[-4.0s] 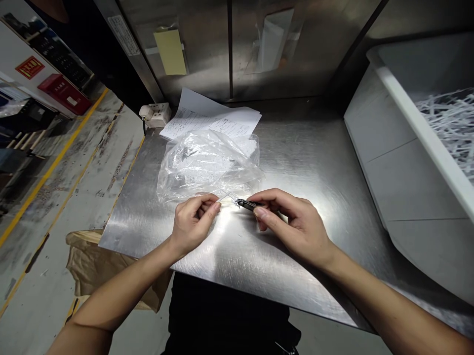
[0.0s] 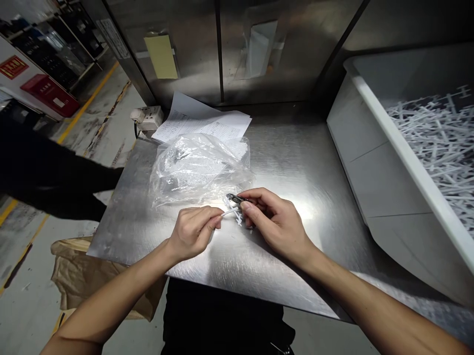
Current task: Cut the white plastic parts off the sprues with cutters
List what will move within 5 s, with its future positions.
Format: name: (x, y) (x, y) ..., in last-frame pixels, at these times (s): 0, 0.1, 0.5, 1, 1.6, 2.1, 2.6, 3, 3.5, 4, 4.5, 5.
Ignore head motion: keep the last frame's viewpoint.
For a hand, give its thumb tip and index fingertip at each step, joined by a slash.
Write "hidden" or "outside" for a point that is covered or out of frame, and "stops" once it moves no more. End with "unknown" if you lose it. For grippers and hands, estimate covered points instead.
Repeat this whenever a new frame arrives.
small black metal cutters: (238, 200) (238, 200) (241, 199) (238, 204) (237, 204) (242, 197) (246, 195) (251, 193) (271, 177) (282, 151) (276, 158) (268, 167)
white plastic sprue: (233, 212) (234, 212) (230, 207) (232, 212) (232, 213) (231, 207) (241, 236) (116, 259) hidden hidden hidden hidden
left hand: (219, 217)/(226, 220) (219, 217)/(226, 220) (216, 211)/(222, 216) (219, 214)/(224, 219) (219, 215)/(225, 217) (217, 212)/(223, 215) (220, 238)/(232, 238) (112, 274)/(111, 269) unknown
right hand: (241, 202)/(237, 198) (242, 202)/(238, 199) (245, 201)/(241, 198) (243, 206)/(238, 201) (242, 204)/(236, 202) (248, 199)/(243, 198) (251, 198)/(247, 194) (255, 196)/(252, 189) (272, 182)/(272, 174) (281, 148)/(273, 146) (271, 151)/(268, 158) (275, 150)/(270, 163)

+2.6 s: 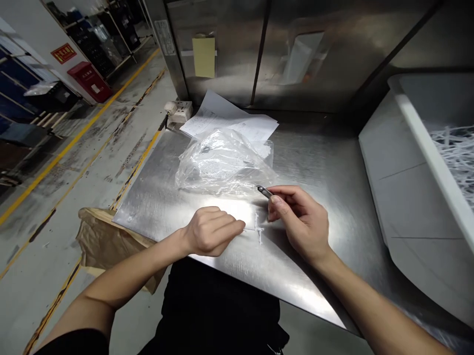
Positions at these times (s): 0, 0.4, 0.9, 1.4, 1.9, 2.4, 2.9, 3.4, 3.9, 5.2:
small black metal cutters: (266, 192) (272, 191) (295, 179) (308, 158) (300, 164) (291, 170) (281, 177) (307, 187) (260, 199) (261, 196)
white plastic sprue: (256, 229) (138, 229) hidden hidden hidden hidden hidden hidden hidden hidden
left hand: (235, 227)/(246, 229) (133, 241)/(133, 236) unknown
right hand: (271, 196)/(267, 192) (276, 194)/(273, 188) (296, 183)/(295, 177) (307, 154)/(298, 152) (296, 156)/(292, 163) (300, 156)/(293, 168) (280, 186)/(277, 177) (306, 198)/(302, 186) (264, 205)/(259, 199) (265, 200)/(258, 199)

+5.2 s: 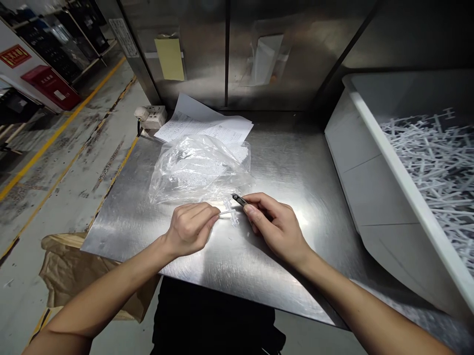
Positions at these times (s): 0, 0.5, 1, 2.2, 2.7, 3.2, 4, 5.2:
small black metal cutters: (241, 201) (236, 208) (236, 209) (238, 206) (239, 207) (239, 206) (234, 210) (237, 204)
white plastic sprue: (230, 212) (231, 215) (232, 215) (222, 203) (223, 205) (222, 203) (221, 206) (231, 215)
left hand: (215, 215)/(221, 218) (215, 215)/(220, 218) (216, 215)/(221, 219) (206, 207)/(214, 207) (206, 207)/(214, 211) (206, 206)/(213, 206) (210, 207)/(214, 207) (218, 218)/(222, 219)
right hand: (245, 206)/(239, 204) (240, 213)/(235, 210) (240, 212)/(234, 211) (243, 209)/(238, 207) (243, 209)/(237, 209) (243, 210)/(236, 209) (238, 211)/(233, 214) (242, 208)/(235, 205)

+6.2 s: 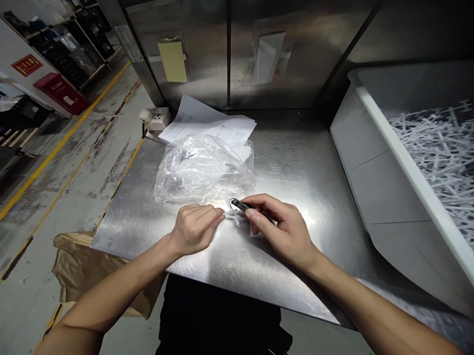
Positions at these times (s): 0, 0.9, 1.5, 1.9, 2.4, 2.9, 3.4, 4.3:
white plastic sprue: (235, 214) (234, 215) (236, 213) (228, 205) (226, 204) stops
left hand: (221, 215)/(224, 217) (219, 216)/(225, 218) (224, 217)/(227, 215) (215, 210)/(220, 216) (212, 208)/(218, 212) (212, 208)/(217, 214) (212, 206)/(218, 209) (212, 206)/(218, 209)

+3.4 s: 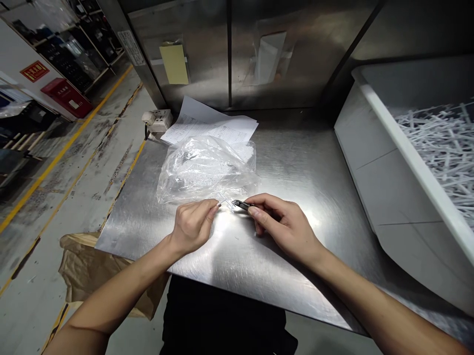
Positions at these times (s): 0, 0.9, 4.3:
small black metal cutters: (244, 206) (241, 213) (264, 193)
right hand: (247, 207)/(241, 208) (245, 216)/(238, 212) (248, 193)/(249, 184)

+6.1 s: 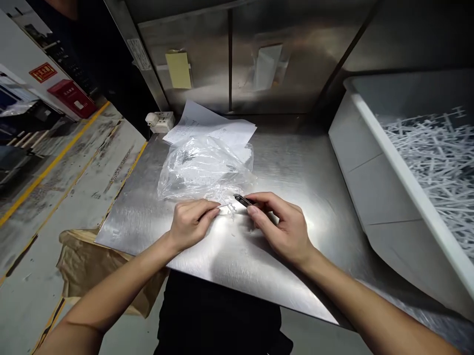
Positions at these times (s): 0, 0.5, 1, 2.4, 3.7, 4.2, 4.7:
small black metal cutters: (244, 201) (239, 204) (239, 204) (240, 199) (235, 206) (235, 211) (237, 203)
right hand: (249, 206)/(243, 200) (246, 208)/(240, 203) (246, 209)/(240, 203) (245, 203)/(241, 202) (239, 209)/(235, 208) (240, 215)/(234, 209) (239, 205)/(238, 212)

